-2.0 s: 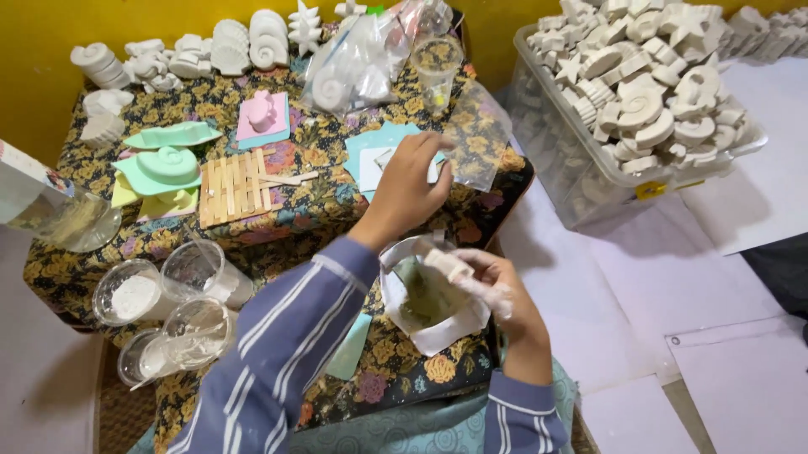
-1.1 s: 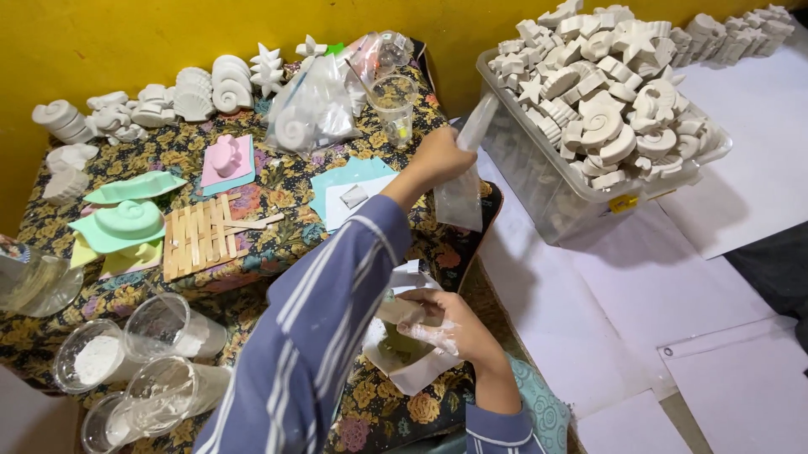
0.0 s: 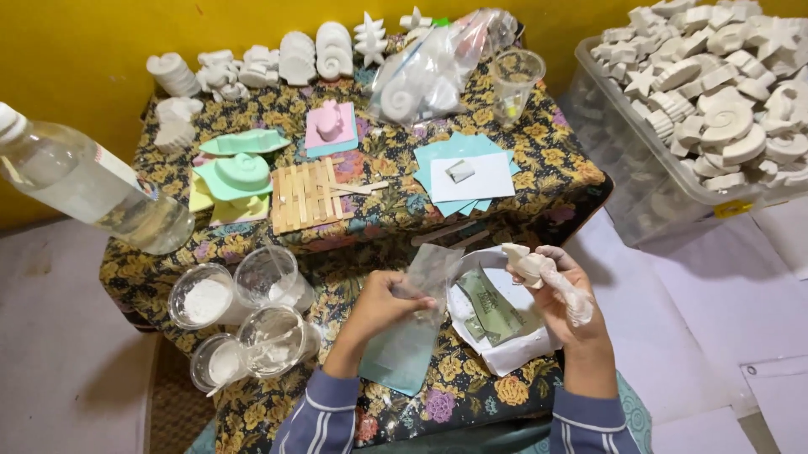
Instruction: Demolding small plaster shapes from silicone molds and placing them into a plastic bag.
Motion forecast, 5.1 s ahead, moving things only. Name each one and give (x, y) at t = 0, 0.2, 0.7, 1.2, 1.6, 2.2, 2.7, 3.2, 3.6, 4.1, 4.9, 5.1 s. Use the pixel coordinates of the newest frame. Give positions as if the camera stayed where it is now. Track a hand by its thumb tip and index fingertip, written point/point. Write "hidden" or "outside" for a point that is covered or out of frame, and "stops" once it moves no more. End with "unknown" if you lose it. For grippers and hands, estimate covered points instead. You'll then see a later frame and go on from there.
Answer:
white plaster seahorse figure: (528, 265) (526, 266) (511, 272) (510, 275) (518, 278) (506, 296) (464, 312) (468, 310) (475, 309) (469, 310) (476, 292) (479, 276)
small clear plastic bag: (414, 309) (415, 303) (414, 316) (420, 314) (420, 329) (417, 357) (446, 355) (447, 363) (436, 373) (464, 349) (462, 330) (455, 325)
left hand: (437, 308)/(428, 301) (426, 288)/(423, 293) (428, 315)/(407, 318) (429, 299)/(418, 302) (445, 322)/(428, 317) (429, 303)/(441, 299) (441, 306)/(436, 303) (450, 319)/(429, 319) (442, 308)/(423, 310) (438, 300)/(443, 293) (432, 283)/(432, 297) (440, 281)/(435, 288)
right hand: (545, 268)/(540, 248) (543, 271)/(539, 252) (522, 284)/(527, 251) (519, 293)/(526, 246) (522, 297)/(537, 257) (517, 297)/(517, 265) (469, 315)/(465, 286) (470, 310)/(468, 287) (477, 305)/(468, 284) (475, 306)/(469, 283) (475, 286)/(464, 265) (474, 263)/(464, 247)

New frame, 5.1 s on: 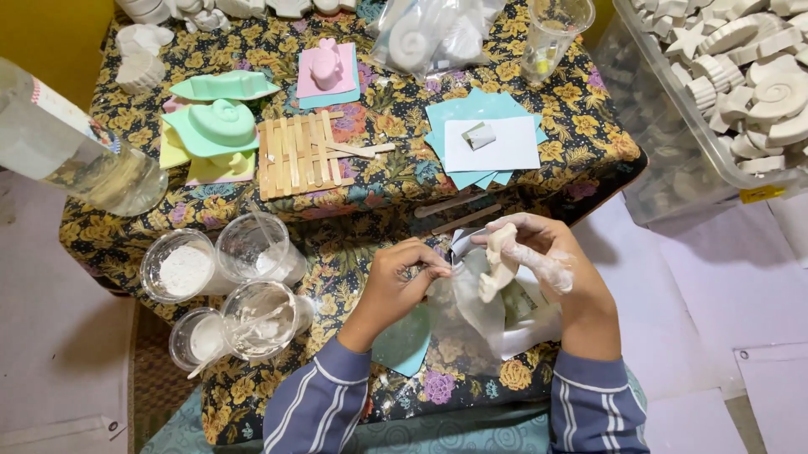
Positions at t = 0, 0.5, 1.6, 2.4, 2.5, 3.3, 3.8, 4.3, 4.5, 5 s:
white plaster seahorse figure: (497, 262) (466, 282) (494, 285) (518, 245) (510, 248) (499, 292) (497, 270) (494, 235) (484, 248) (453, 249)
small clear plastic bag: (467, 315) (454, 317) (463, 317) (476, 314) (480, 315) (462, 327) (490, 283) (453, 229) (447, 236) (426, 228)
left hand: (452, 265)/(445, 271) (427, 254)/(428, 268) (466, 292)/(449, 287) (466, 298)/(473, 306) (470, 296)/(476, 307) (497, 278)/(490, 279) (504, 250)/(499, 254) (457, 370)/(440, 389) (421, 284)/(442, 259) (381, 227)/(401, 201)
right hand: (493, 247)/(481, 227) (463, 273)/(455, 251) (483, 276)/(471, 260) (525, 247)/(527, 210) (516, 255)/(520, 214) (504, 292)/(497, 271) (494, 268)/(488, 246) (503, 244)/(504, 220) (504, 255)/(510, 235) (480, 274)/(474, 231)

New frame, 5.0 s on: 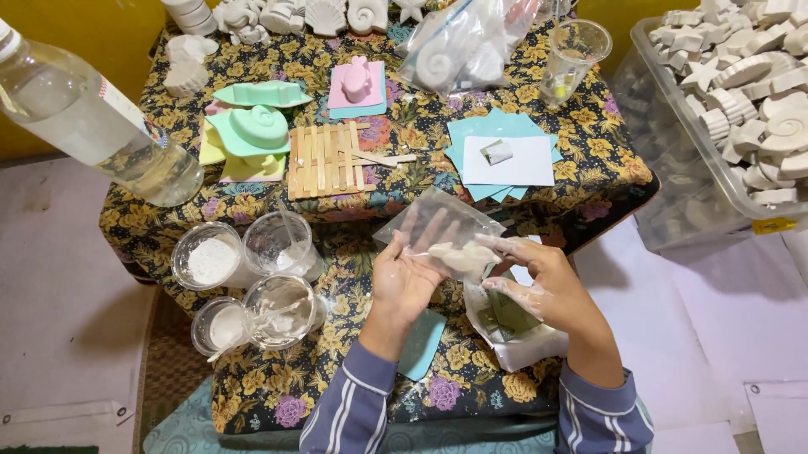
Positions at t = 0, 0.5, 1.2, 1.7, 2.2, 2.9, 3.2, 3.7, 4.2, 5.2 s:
white plaster seahorse figure: (463, 257) (469, 261) (464, 246) (479, 254) (486, 253) (477, 266) (467, 260) (480, 251) (490, 264) (468, 256)
small clear plastic bag: (439, 236) (444, 236) (455, 245) (475, 254) (486, 255) (477, 258) (472, 252) (495, 257) (511, 254) (508, 241)
left hand: (396, 232)/(416, 209) (405, 230)/(430, 204) (474, 272)/(469, 240) (472, 273)/(497, 239) (461, 266)/(473, 260) (475, 268)/(466, 232) (477, 271)/(465, 236) (465, 269)/(470, 232) (456, 254)/(470, 246) (451, 255)/(460, 239)
right hand: (488, 282)/(484, 240) (502, 268)/(496, 250) (484, 244)/(484, 233) (497, 261)/(498, 239) (504, 260)/(509, 236) (509, 292)/(505, 256) (485, 277)/(486, 248) (511, 280)/(509, 237) (573, 262)/(544, 216) (549, 262)/(546, 262)

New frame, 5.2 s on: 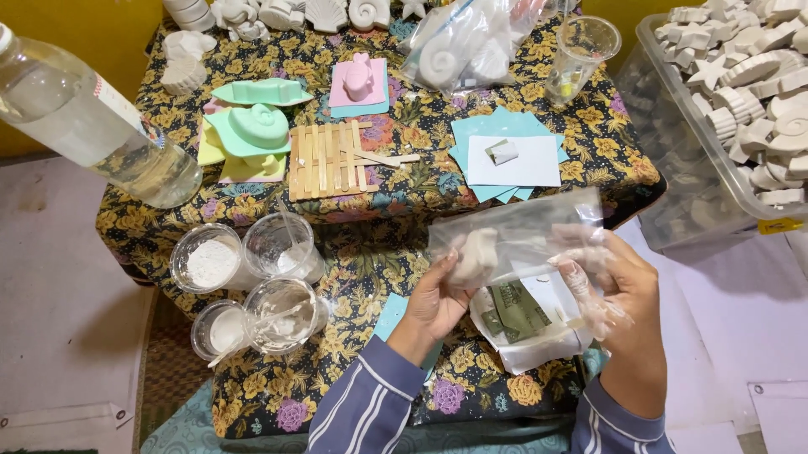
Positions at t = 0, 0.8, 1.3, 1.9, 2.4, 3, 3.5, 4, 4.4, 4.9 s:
white plaster seahorse figure: (473, 257) (471, 272) (473, 260) (454, 253) (440, 231) (439, 232) (440, 234) (447, 238) (445, 246) (443, 248)
small clear plastic bag: (515, 242) (503, 253) (504, 257) (490, 243) (458, 211) (460, 215) (462, 217) (465, 222) (473, 233) (483, 239)
small strip of paint pots: hidden hidden hidden hidden hidden hidden hidden (684, 62) (570, 249) (564, 256)
left hand: (456, 255)/(464, 239) (437, 239)/(460, 223) (470, 279)/(464, 225) (416, 238)/(433, 220) (432, 245)/(437, 222) (432, 242)/(435, 224) (432, 245)/(436, 228) (434, 249)/(442, 230) (433, 251)/(443, 233) (440, 255)/(447, 238)
right hand: (558, 264)/(555, 264) (513, 263)/(512, 266) (539, 263)/(530, 253) (549, 254)/(550, 225) (641, 50)/(640, 34) (602, 37)/(601, 37) (587, 34)/(578, 41) (735, 66)/(756, 66) (588, 268)/(600, 261) (581, 273)/(594, 267)

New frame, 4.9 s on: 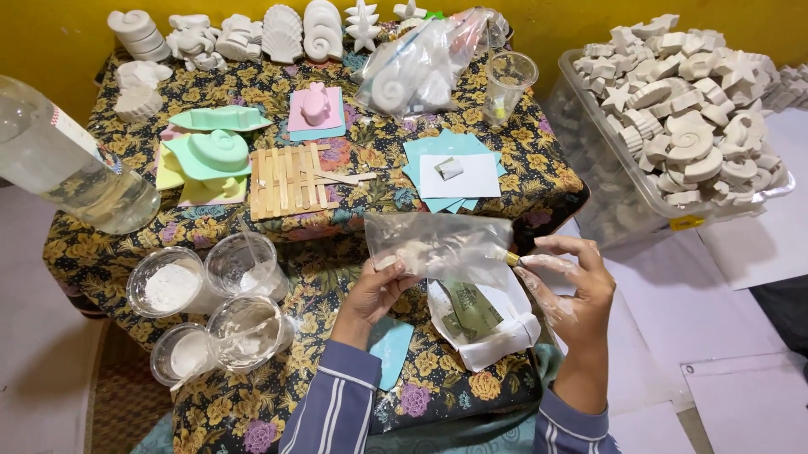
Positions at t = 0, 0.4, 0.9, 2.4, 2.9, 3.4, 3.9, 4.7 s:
white plaster seahorse figure: (401, 259) (441, 275) (447, 279) (439, 274) (421, 266) (414, 263) (409, 260) (419, 272)
small clear plastic bag: (437, 247) (473, 268) (462, 270) (462, 261) (434, 255) (427, 244) (420, 245) (442, 256)
small strip of paint pots: (502, 255) (478, 257) (465, 256) hidden hidden hidden hidden hidden
thin wooden stick: hidden hidden hidden hidden (502, 44) (603, 50) (520, 238) (444, 241)
left hand: (398, 265)/(404, 249) (434, 282)/(441, 263) (435, 274)/(449, 261) (424, 265)/(437, 252) (404, 256)/(426, 251) (397, 258)/(417, 251) (387, 255)/(409, 245) (407, 258)/(419, 238)
right hand: (517, 268)/(527, 261) (493, 269)/(496, 260) (478, 263)/(478, 262) (540, 254)/(534, 248) (482, 55)/(490, 43) (661, 14)/(684, 21) (564, 238)/(567, 238) (489, 247)/(492, 241)

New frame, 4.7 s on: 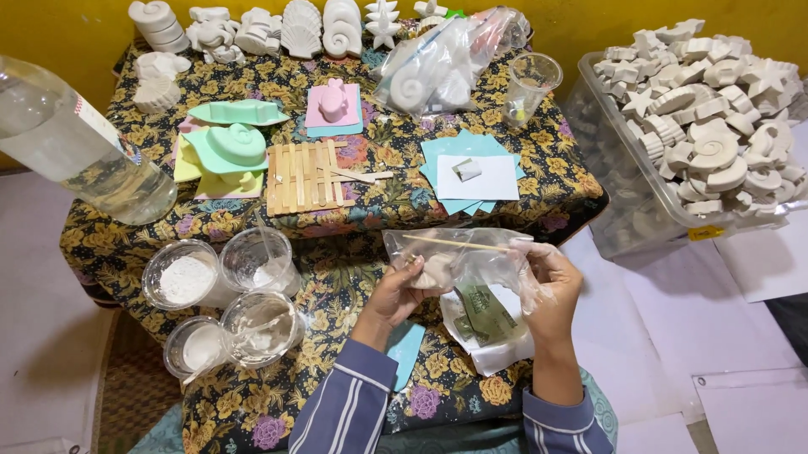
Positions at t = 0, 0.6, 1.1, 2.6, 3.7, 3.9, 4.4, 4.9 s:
white plaster seahorse figure: (433, 274) (432, 273) (416, 265) hidden (408, 251) (399, 262) (409, 256) (409, 261)
small clear plastic bag: (457, 259) (454, 261) (438, 244) (422, 246) (402, 240) stops
thin wooden stick: (460, 243) (439, 250) (426, 242) hidden hidden hidden hidden hidden
left hand: (420, 258)/(432, 239) (417, 252)/(432, 245) (397, 247)/(412, 235) (426, 235)/(405, 209) (380, 228)/(383, 229) (383, 229)/(387, 230) (361, 225)/(371, 236) (395, 246)/(380, 224)
right hand: (506, 251)/(509, 245) (481, 266)/(483, 255) (484, 270)/(488, 248) (413, 241)/(408, 243) (438, 212)/(436, 206) (419, 236)/(422, 206) (424, 220)/(419, 216) (435, 224)/(423, 213)

